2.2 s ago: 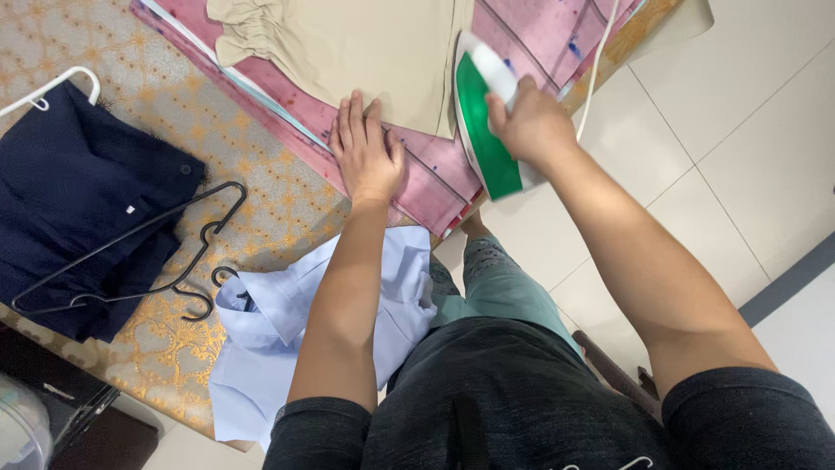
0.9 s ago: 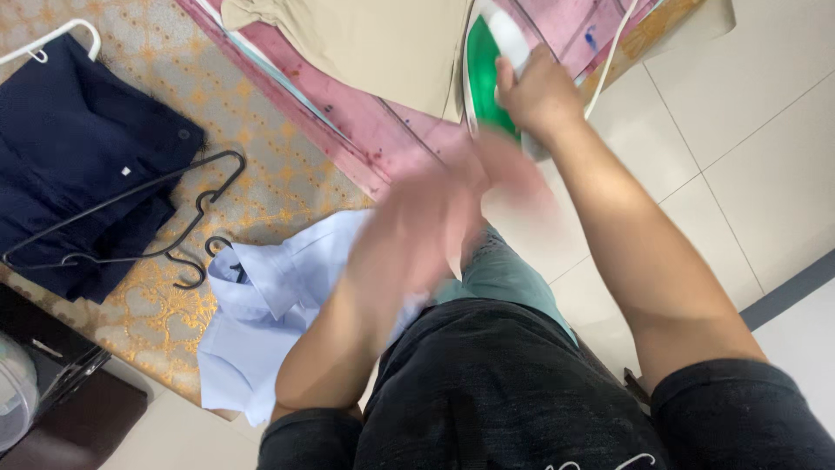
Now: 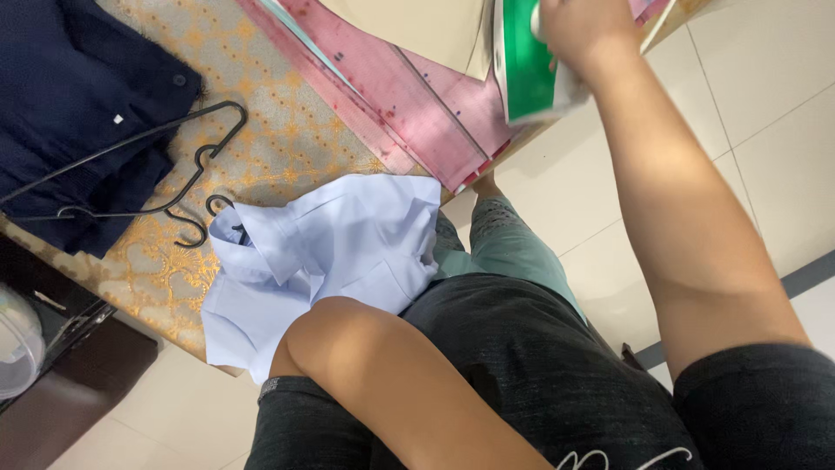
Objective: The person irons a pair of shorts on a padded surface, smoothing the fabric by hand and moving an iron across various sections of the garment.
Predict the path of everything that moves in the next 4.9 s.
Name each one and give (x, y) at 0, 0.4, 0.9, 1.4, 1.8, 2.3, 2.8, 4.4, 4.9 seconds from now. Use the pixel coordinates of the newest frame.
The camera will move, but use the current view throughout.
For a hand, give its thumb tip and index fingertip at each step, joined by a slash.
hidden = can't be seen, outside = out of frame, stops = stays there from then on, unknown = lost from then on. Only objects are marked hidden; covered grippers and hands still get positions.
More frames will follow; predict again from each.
green and white iron: (538, 55) (518, 51) (525, 30) (527, 15) (529, 34) (531, 15) (531, 11) hidden outside
left hand: (568, 375)/(637, 339) (504, 151)/(514, 108) (441, 102)/(451, 52) (441, 107)/(454, 56) (448, 107)/(456, 58) (451, 109)/(458, 57) (453, 111)/(460, 58) (449, 122)/(459, 106) (462, 89)/(385, 73)
right hand: outside/(557, 21) outside outside outside outside outside outside unknown

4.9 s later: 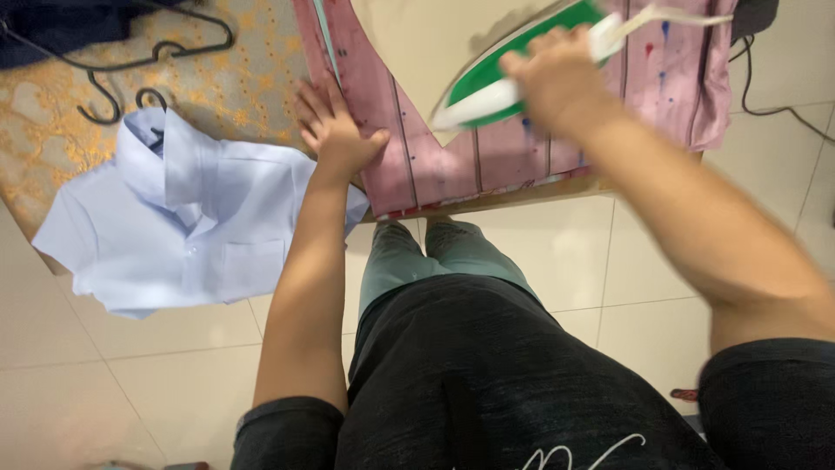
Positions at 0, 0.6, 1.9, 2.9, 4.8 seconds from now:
green and white iron: (524, 72) (491, 89) outside (624, 56) outside
beige shorts: (437, 39) (437, 39) (437, 39) outside outside
left hand: (377, 132)/(318, 77) (379, 134)/(318, 80) (476, 132)/(450, 76) (417, 138)/(413, 116) unknown
right hand: (528, 87)/(518, 75) (494, 101)/(489, 80) outside (618, 63)/(663, 44) outside

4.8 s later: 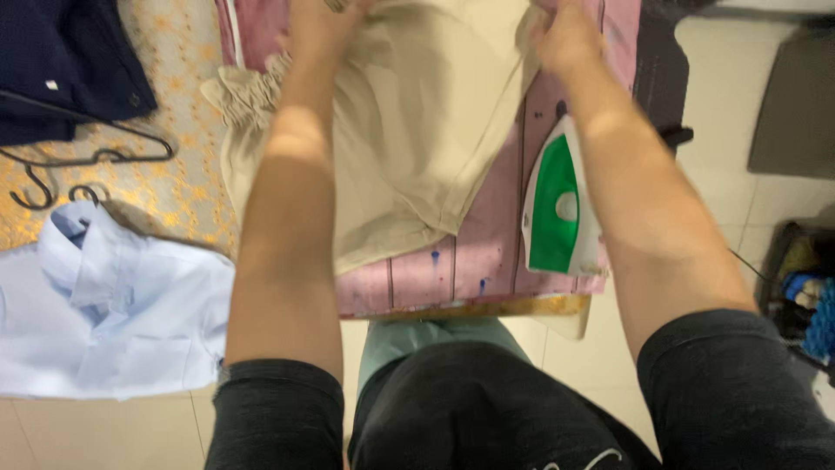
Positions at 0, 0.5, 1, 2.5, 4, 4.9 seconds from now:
green and white iron: (561, 202) (561, 202) (561, 202) (519, 228) (453, 229) (378, 202)
beige shorts: (404, 124) (403, 127) (399, 132) (387, 189) (406, 159) (404, 140)

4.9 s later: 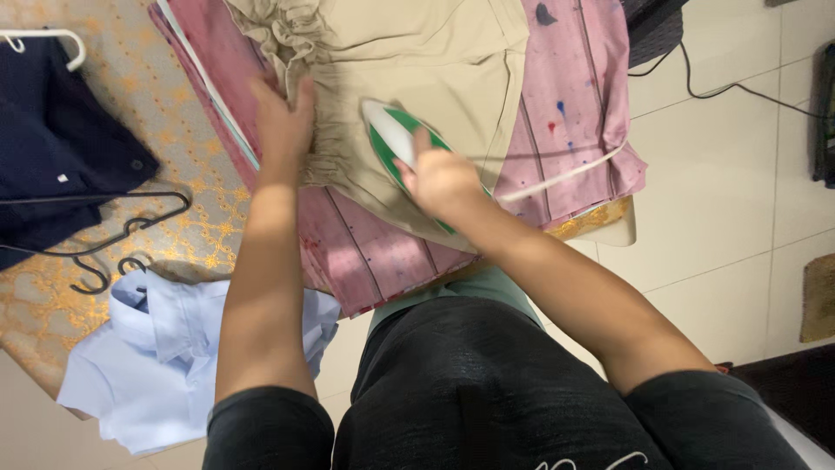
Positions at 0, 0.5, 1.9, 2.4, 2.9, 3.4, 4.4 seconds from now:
green and white iron: (411, 159) (473, 138) (508, 74) outside outside outside outside
beige shorts: (417, 91) (417, 91) (417, 91) (429, 84) (453, 78) (466, 65) (468, 73)
left hand: (309, 81)/(274, 73) (368, 33)/(373, 18) (328, 8)/outside (369, 75)/(301, 67) (361, 98)/(336, 102) (403, 13)/outside (376, 71)/(364, 79)
right hand: (398, 168)/(422, 144) (466, 132)/(496, 122) (485, 84)/(519, 33) outside outside outside outside

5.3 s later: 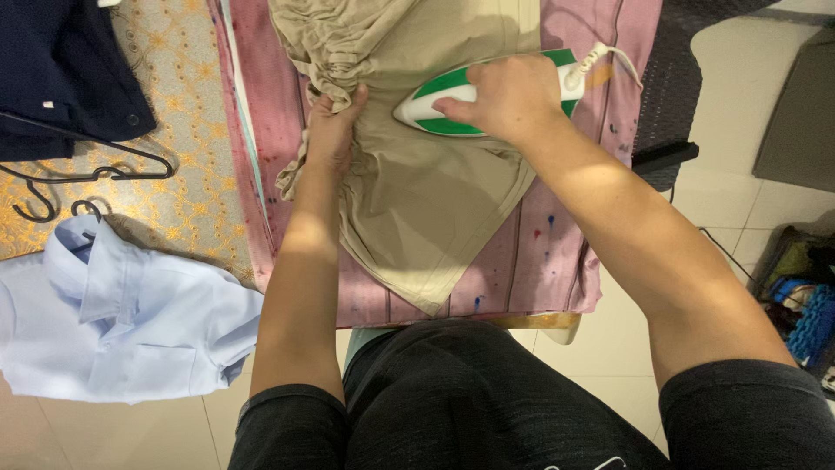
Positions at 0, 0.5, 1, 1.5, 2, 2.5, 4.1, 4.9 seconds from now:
green and white iron: (483, 97) (476, 98) (482, 103) (476, 108) (496, 95) (467, 93) hidden (557, 128)
left hand: (364, 88)/(360, 77) (336, 89)/(334, 58) (375, 123)/(367, 77) (369, 134)/(365, 70) (364, 134)/(358, 66) (360, 137)/(357, 66) (381, 128)/(393, 90) (418, 186)/(416, 152)

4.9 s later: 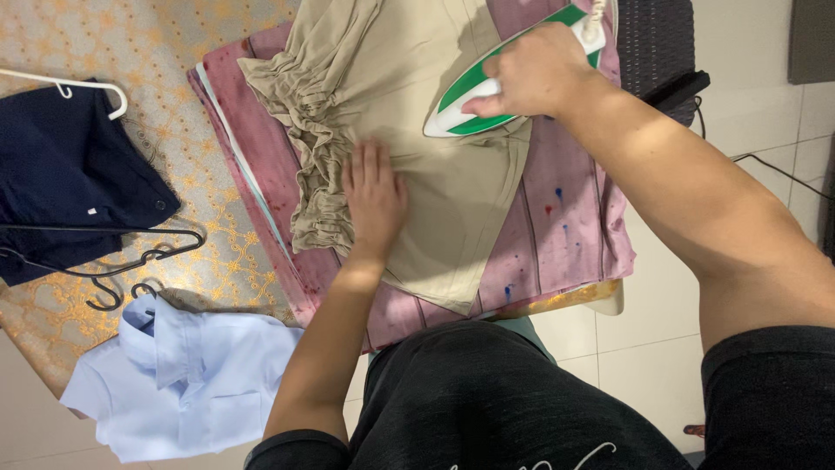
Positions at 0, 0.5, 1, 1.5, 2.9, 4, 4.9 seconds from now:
green and white iron: (511, 81) (533, 49) (542, 28) (523, 25) (571, 68) (557, 105) (557, 105)
beige shorts: (411, 137) (411, 137) (411, 137) (453, 103) (414, 155) (353, 242) (375, 240)
left hand: (402, 182)/(389, 150) (361, 39)/(354, 32) (369, 24)/outside outside (393, 276)/(391, 281) (240, 283)/(211, 274) (318, 138)/(304, 143)
right hand: (479, 111)/(518, 81) (505, 64)/(539, 34) (511, 19)/outside (485, 11)/outside (564, 74)/(562, 58) (449, 226)/(448, 221) (494, 208)/(503, 211)

